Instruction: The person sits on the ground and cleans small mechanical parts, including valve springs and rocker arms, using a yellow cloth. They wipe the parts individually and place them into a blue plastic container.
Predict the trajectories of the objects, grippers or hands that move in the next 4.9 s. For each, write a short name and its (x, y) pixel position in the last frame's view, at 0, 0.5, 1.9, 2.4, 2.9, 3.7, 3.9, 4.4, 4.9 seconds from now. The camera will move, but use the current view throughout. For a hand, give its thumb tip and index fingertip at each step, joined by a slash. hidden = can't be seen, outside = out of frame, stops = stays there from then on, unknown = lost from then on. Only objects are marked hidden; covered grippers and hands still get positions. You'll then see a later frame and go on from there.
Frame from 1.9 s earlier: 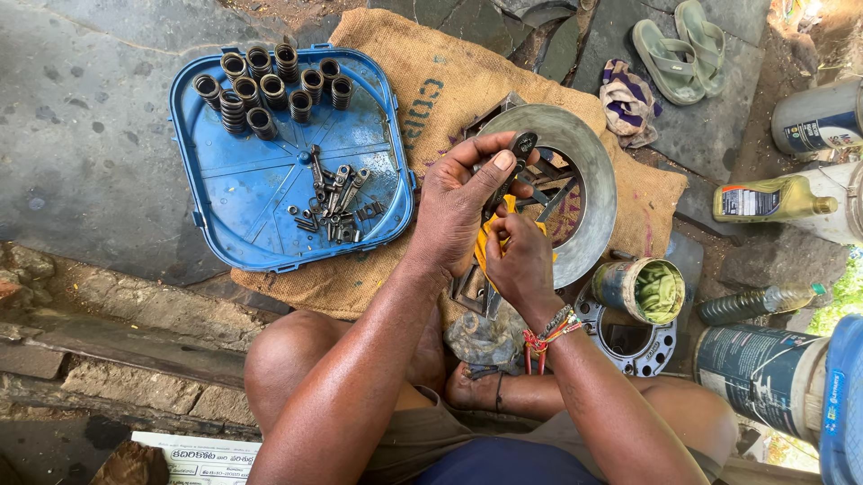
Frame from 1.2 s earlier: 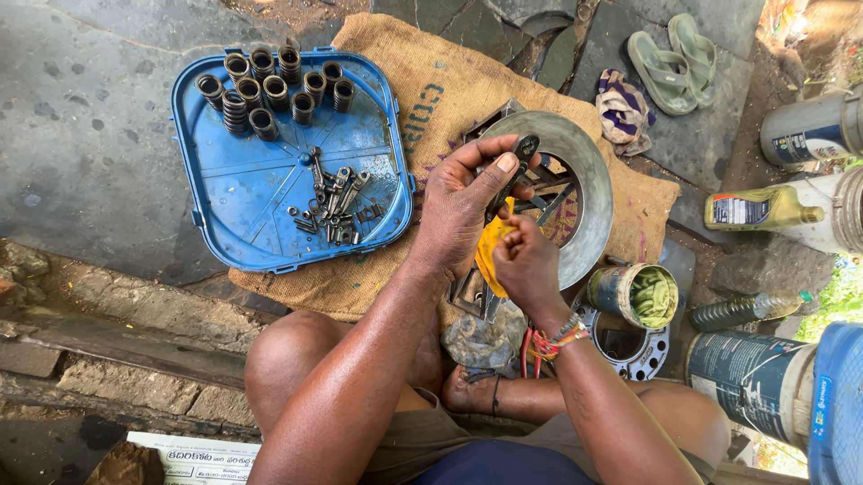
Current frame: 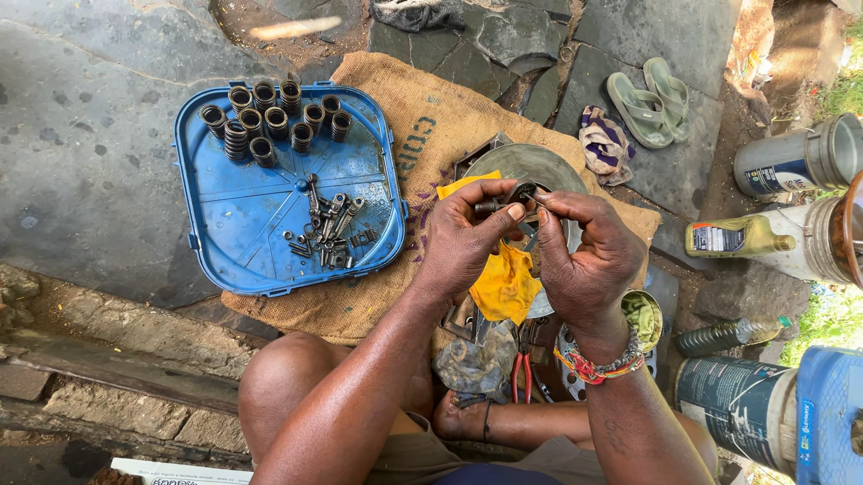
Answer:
thin metal pick: (535, 199) (536, 200) (540, 206) (535, 205) (534, 204) (529, 206) (536, 206) (554, 203) (545, 205)
left hand: (518, 210)/(518, 188) (518, 207)/(519, 188) (527, 213)/(520, 193) (530, 217)/(524, 196) (530, 215)/(524, 196) (530, 214)/(527, 196) (531, 213)/(526, 195) (522, 210)/(525, 193) (523, 206)/(533, 198)
right hand: (545, 212)/(552, 203) (546, 210)/(550, 201) (554, 221)/(561, 211) (543, 214)/(549, 204) (544, 212)/(550, 206) (537, 218)/(543, 210) (544, 214)/(551, 208) (574, 214)/(586, 206) (553, 217)/(562, 212)

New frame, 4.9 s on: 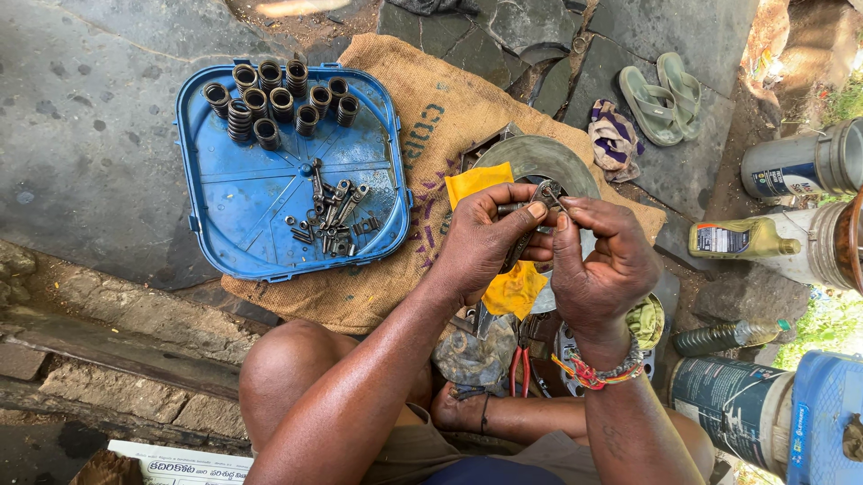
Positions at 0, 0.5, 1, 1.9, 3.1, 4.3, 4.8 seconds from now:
dark metal rocker arm: (531, 220) (532, 220) (532, 219) (533, 214) (529, 211) (493, 197) (489, 193)
yellow cloth: (512, 286) (512, 286) (511, 285) (511, 284) (509, 283) (489, 275) (491, 272)
left hand: (535, 205)/(544, 197) (537, 207)/(545, 195) (537, 208)/(545, 196) (539, 208)/(546, 194) (537, 206)/(542, 191) (498, 182)/(496, 169) (492, 179)/(490, 166)
right hand: (566, 218)/(576, 213) (570, 213)/(583, 204) (570, 211)/(581, 202) (563, 211)/(571, 208) (559, 209)/(566, 204) (497, 261)/(501, 253) (505, 252)/(509, 242)

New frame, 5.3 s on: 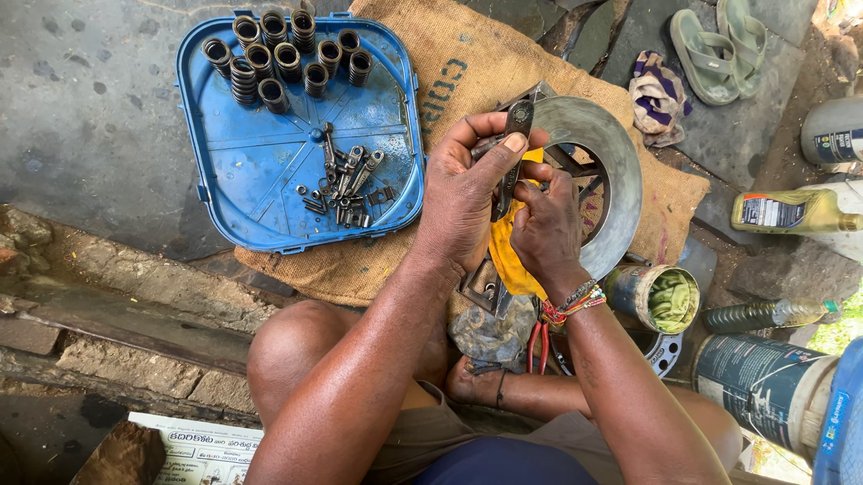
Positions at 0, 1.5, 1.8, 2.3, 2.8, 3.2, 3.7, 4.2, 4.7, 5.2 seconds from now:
left hand: (515, 139)/(511, 123) (518, 142)/(515, 126) (517, 146)/(512, 131) (517, 146)/(511, 134) (516, 144)/(511, 129) (517, 146)/(510, 129) (518, 149)/(510, 133) (520, 150)/(510, 136) (527, 163)/(520, 150) (528, 160)/(520, 148)
right hand: (525, 208)/(512, 188) (524, 187)/(519, 183) (547, 181)/(536, 177) (545, 174)/(534, 169) (533, 185)/(531, 180) (538, 186)/(529, 178) (539, 195)/(536, 183) (557, 189)/(546, 184) (565, 188)/(561, 195) (556, 191)/(544, 196)

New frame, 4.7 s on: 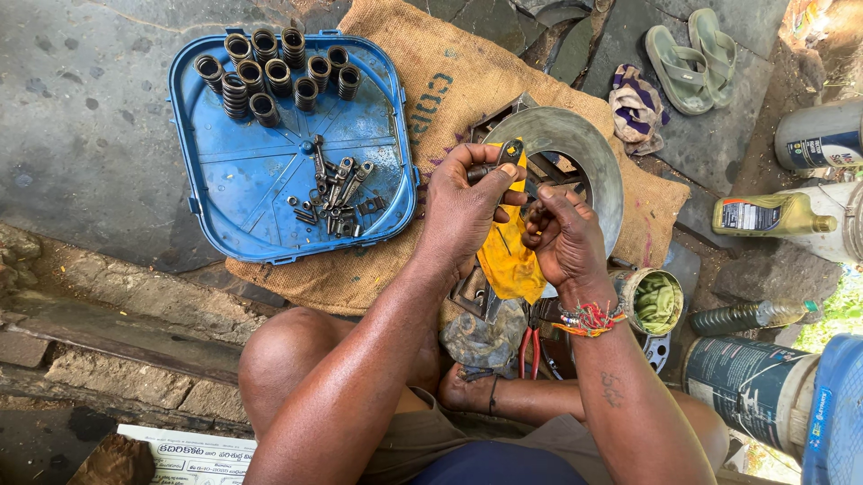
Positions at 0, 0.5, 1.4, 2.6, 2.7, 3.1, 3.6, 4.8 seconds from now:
dark metal rocker arm: (506, 170) (506, 169) (507, 169) (511, 172) (512, 172) (511, 173) (519, 177) (536, 199)
thin metal pick: hidden hidden hidden hidden hidden hidden (555, 196) (558, 177)
left hand: (511, 169)/(504, 157) (512, 166)/(505, 155) (514, 170)/(507, 155) (512, 166)/(512, 158) (513, 168)/(513, 158) (514, 168)/(511, 159) (525, 175)/(524, 163) (538, 191)/(544, 179)
right hand: (549, 193)/(546, 200) (541, 197)/(529, 201) (536, 202)/(523, 197) (531, 206)/(531, 197) (528, 207)/(523, 197) (534, 206)/(524, 197) (572, 205)/(560, 195) (567, 179)/(567, 170)

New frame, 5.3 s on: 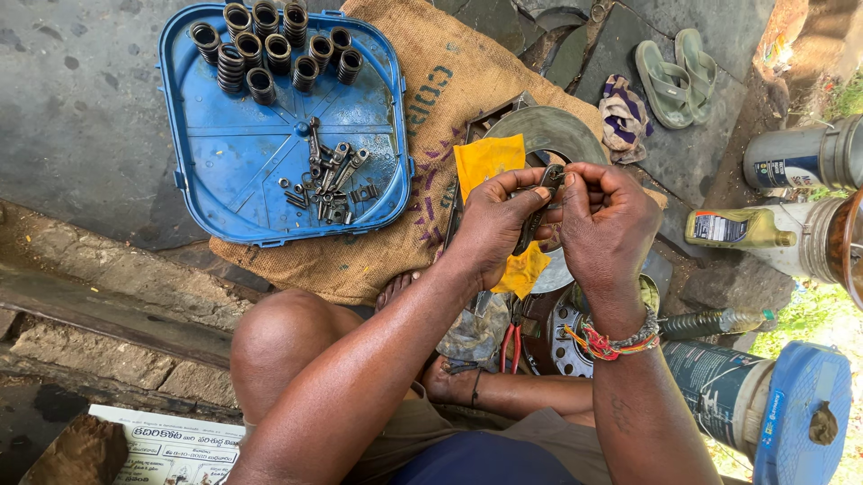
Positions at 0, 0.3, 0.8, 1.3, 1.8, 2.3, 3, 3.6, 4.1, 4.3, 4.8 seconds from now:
dark metal rocker arm: (539, 203) (540, 202) (541, 197) (541, 196) (540, 197) (540, 196) (505, 164) (509, 165) (516, 171) (516, 172) (524, 179)
yellow cloth: (519, 264) (518, 264) (492, 172) (488, 169) (487, 170) (489, 172) (504, 259) (499, 256) (499, 253) (499, 254) (516, 252)
left hand: (543, 189)/(552, 179) (545, 186)/(555, 177) (547, 186)/(555, 171) (546, 184)/(554, 169) (547, 183)/(555, 168) (542, 183)/(555, 171) (502, 149)/(511, 128) (505, 149)/(514, 129) (517, 156)/(529, 136) (516, 156)/(527, 137) (524, 163)/(534, 144)
right hand: (571, 175)/(569, 170) (570, 171)/(570, 165) (562, 169)/(565, 166) (563, 169)/(566, 166) (559, 169)/(563, 166) (567, 174)/(579, 160) (521, 197)/(518, 193) (506, 235)/(514, 235) (511, 245)/(516, 232) (517, 246)/(519, 225) (592, 184)/(600, 177)

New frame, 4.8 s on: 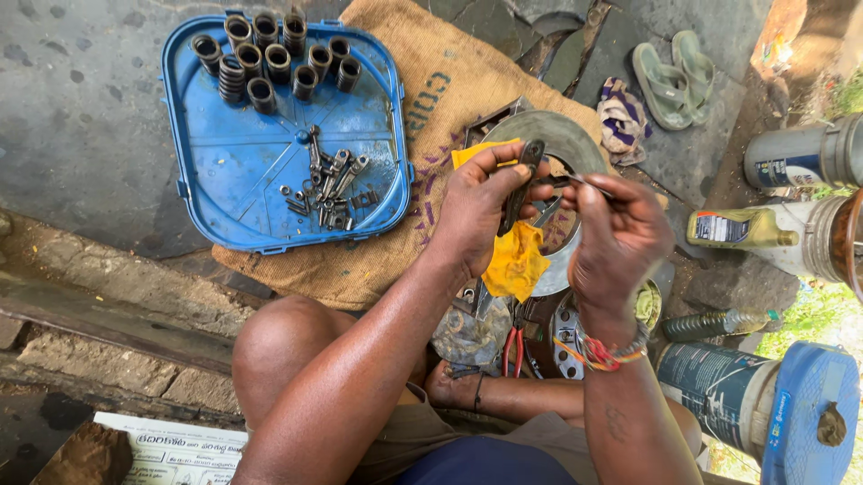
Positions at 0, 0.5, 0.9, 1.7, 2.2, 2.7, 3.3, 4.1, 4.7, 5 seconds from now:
thin metal pick: (573, 178) (552, 165) (546, 166) (546, 168) (542, 170) (537, 172) (534, 175) (550, 177) stops
left hand: (521, 169)/(530, 150) (530, 176)/(537, 159) (529, 175)/(536, 161) (531, 175)/(539, 163) stops
right hand: (588, 190)/(595, 184) (563, 178)/(570, 167) (554, 179)/(560, 168) (556, 177)/(560, 169) (549, 179)/(552, 170) (544, 184)/(549, 174) (537, 187)/(545, 180) (556, 188)/(561, 180) (556, 188)/(561, 178) (550, 189)/(553, 179)

